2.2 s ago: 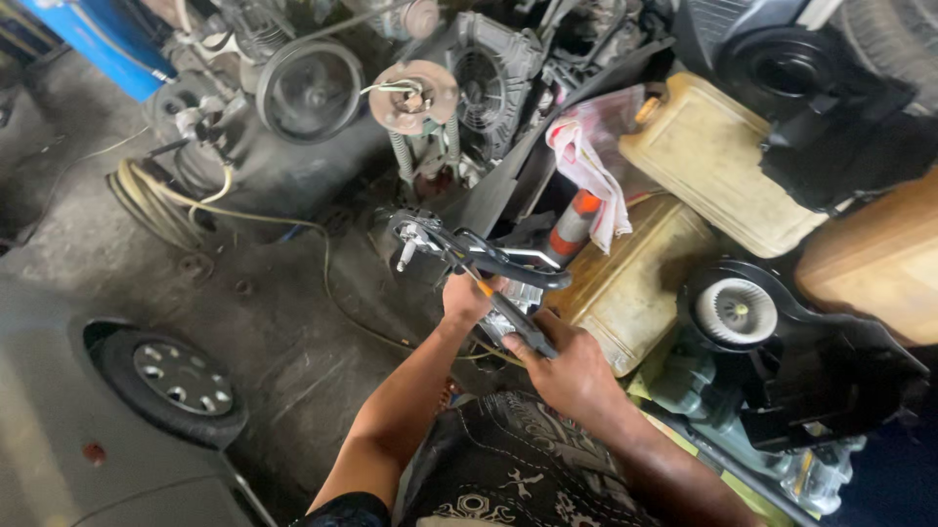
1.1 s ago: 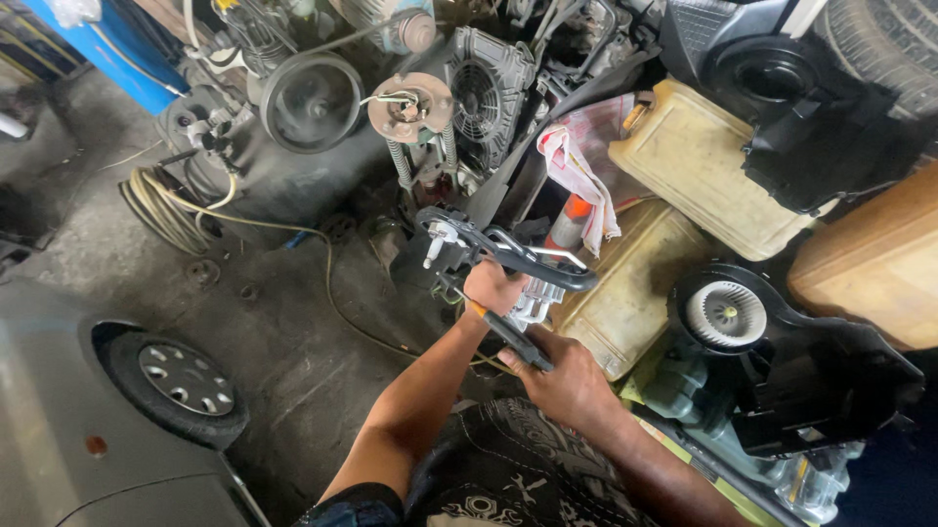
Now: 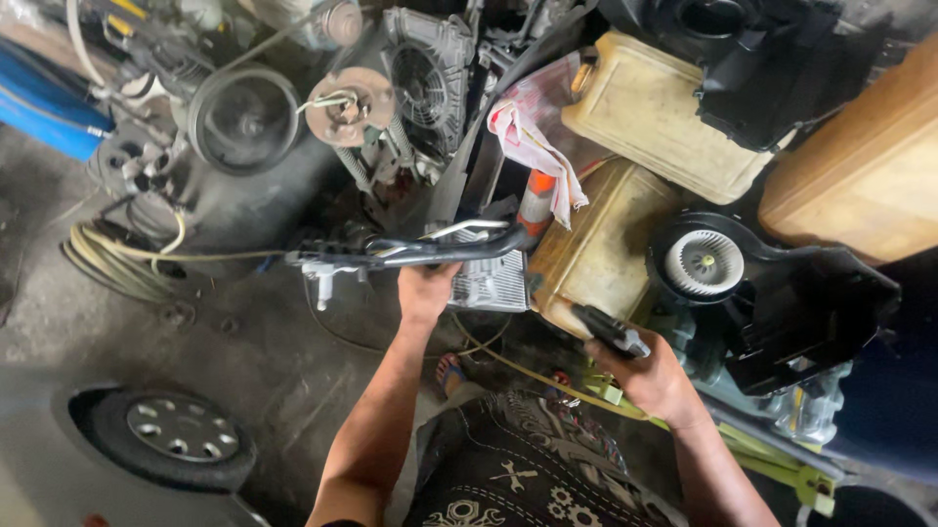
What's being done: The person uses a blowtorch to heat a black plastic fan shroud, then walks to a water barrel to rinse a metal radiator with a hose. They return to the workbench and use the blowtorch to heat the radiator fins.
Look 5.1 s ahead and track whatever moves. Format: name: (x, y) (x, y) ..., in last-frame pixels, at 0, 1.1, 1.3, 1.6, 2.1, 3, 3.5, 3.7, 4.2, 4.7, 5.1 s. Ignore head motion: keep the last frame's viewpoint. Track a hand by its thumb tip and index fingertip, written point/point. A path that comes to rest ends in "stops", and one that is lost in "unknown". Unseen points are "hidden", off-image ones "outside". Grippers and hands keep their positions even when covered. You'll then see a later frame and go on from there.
small metal radiator with pipes and black bracket: (476, 269) (430, 248) (425, 251) (419, 266) (410, 288) (403, 283) (391, 274) (390, 275) (387, 273) (394, 286) (402, 299)
black air blow gun with orange tip: (601, 325) (507, 319) (510, 321) (524, 301) (485, 315) (539, 283) (544, 299) (543, 306) (545, 308) (561, 281) (550, 280)
left hand: (462, 254)/(449, 242) (401, 240)/(388, 228) (386, 248)/(373, 232) (357, 272)/(354, 257) (343, 292)/(348, 282) (336, 299)/(329, 283) (330, 294)/(323, 282) (327, 292)/(322, 283) (324, 289)/(323, 283) (339, 302)/(328, 286) (365, 322)/(355, 290)
right hand: (595, 346)/(598, 348) (507, 344)/(514, 335) (507, 346)/(516, 323) (518, 328)/(532, 326) (485, 334)/(505, 334) (530, 302)/(543, 304) (541, 316)/(552, 313) (539, 324)/(550, 316) (541, 328)/(551, 321) (554, 299)/(568, 310) (544, 302)/(560, 314)

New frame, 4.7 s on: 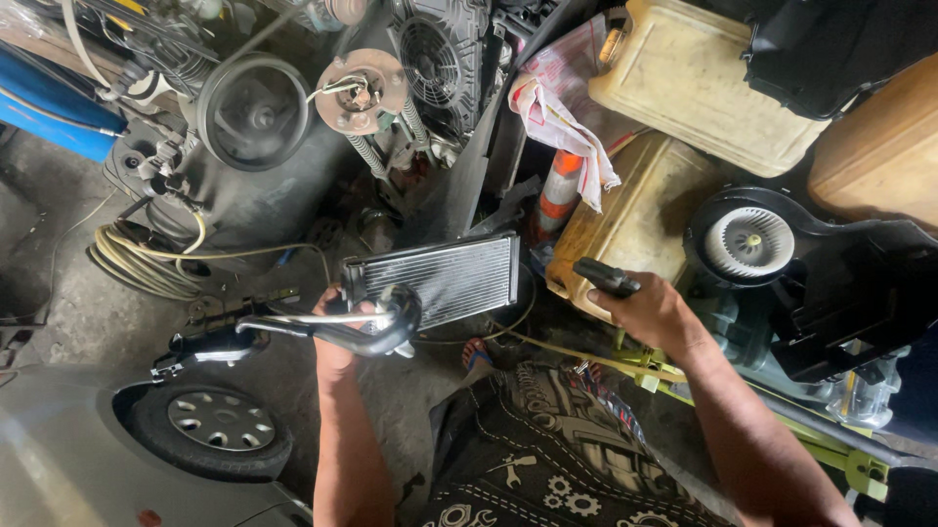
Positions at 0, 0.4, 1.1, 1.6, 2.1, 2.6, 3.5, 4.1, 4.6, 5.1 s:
small metal radiator with pipes and black bracket: (422, 287) (432, 302) (440, 309) (443, 293) (456, 304) (448, 306) (455, 301) (438, 280) (441, 276) (461, 265)
black air blow gun with orange tip: (599, 275) (590, 277) (555, 297) (520, 328) (512, 332) (590, 294) (583, 275) (575, 305) (578, 312) (524, 343)
left hand: (368, 307)/(355, 291) (397, 328)/(384, 295) (425, 334)/(419, 294) (439, 311)/(422, 280) (452, 323)/(445, 292) (440, 341)/(435, 292) (445, 342)/(437, 296) (384, 293)/(389, 287) (390, 290)/(382, 283) (403, 287)/(413, 284)
right hand: (593, 295)/(608, 305) (585, 301)/(601, 312) (548, 325)/(559, 316) (532, 346)/(563, 343) (519, 350)/(539, 355) (585, 318)/(593, 323) (576, 297)/(597, 317) (575, 324)/(585, 331) (575, 330)/(583, 330) (526, 356)/(537, 364)

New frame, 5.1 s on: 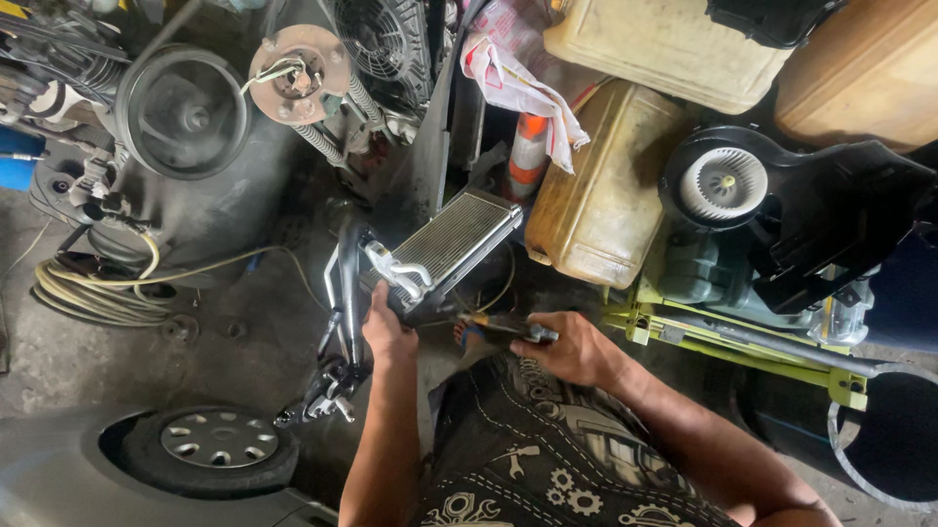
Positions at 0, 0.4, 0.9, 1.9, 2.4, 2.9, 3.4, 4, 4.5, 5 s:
small metal radiator with pipes and black bracket: (437, 252) (436, 253) (428, 268) (444, 257) (449, 258) (441, 262) (454, 262) (450, 227) (451, 213) (486, 258)
black air blow gun with orange tip: (513, 326) (536, 303) (582, 273) (525, 328) (550, 303) (601, 247) (550, 302) (539, 328) (544, 334) (537, 340)
left hand: (379, 284)/(390, 278) (383, 283)/(393, 275) (375, 300)/(383, 290) (391, 289)/(404, 279) (393, 289)/(406, 277) (387, 298)/(399, 285) (403, 300)/(400, 279) (382, 288)/(399, 273) (360, 257)/(390, 239) (371, 264)/(425, 244)
right hand: (516, 340)/(529, 345) (537, 321)/(540, 328) (575, 290)/(586, 286) (522, 346)/(530, 331) (546, 323)/(558, 317) (592, 270)/(606, 284) (550, 319)/(559, 320) (560, 329)/(535, 324) (564, 355)/(535, 345) (558, 346)/(524, 347)

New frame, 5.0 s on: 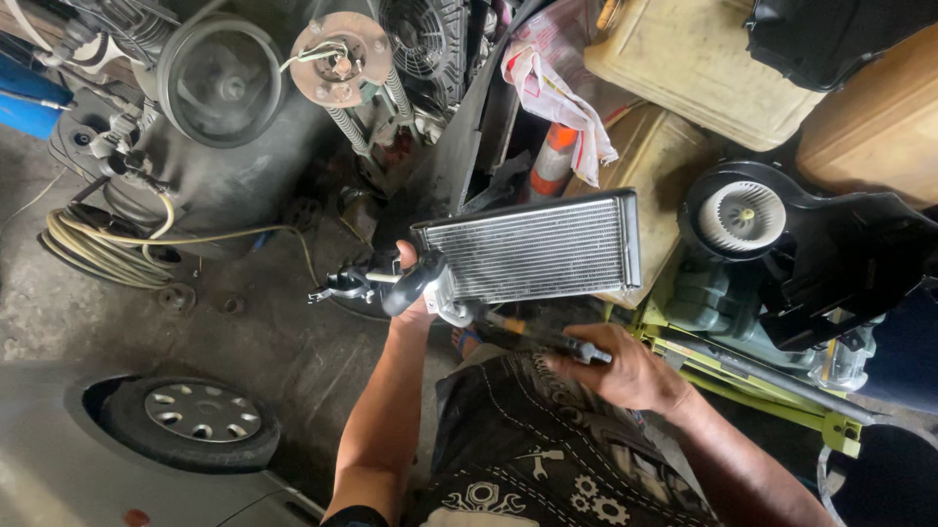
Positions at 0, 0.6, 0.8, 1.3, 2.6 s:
small metal radiator with pipes and black bracket: (513, 253) (512, 261) (509, 265) (511, 272) (473, 266)
black air blow gun with orange tip: (555, 340) (564, 318) (558, 333) (553, 337) (630, 314)
left hand: (400, 244)/(454, 233) (421, 256)/(449, 242) (415, 258)/(440, 245) (418, 276)/(439, 261) (407, 279)/(411, 249)
right hand: (574, 349)/(543, 344) (560, 355)/(566, 328) (574, 353)/(549, 341) (564, 356)/(550, 334) (616, 342)/(611, 340)

